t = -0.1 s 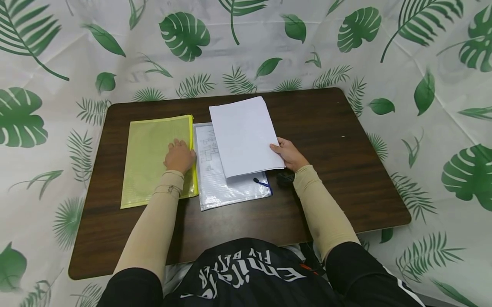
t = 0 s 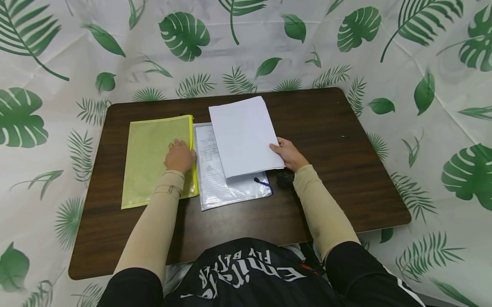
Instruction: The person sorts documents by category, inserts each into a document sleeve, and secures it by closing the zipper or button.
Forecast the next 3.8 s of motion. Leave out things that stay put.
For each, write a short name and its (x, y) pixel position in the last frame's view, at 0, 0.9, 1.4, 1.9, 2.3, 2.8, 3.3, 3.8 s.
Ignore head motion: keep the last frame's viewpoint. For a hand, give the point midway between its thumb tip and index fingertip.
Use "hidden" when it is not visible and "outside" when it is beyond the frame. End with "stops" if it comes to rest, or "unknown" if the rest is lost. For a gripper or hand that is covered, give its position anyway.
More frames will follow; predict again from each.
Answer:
stack of white paper: (245, 136) (238, 141) (234, 145) (232, 146) (227, 144) (223, 143) (221, 144) (218, 148)
right hand: (270, 142) (264, 144) (259, 145) (256, 145) (251, 144) (247, 145) (245, 147) (240, 152)

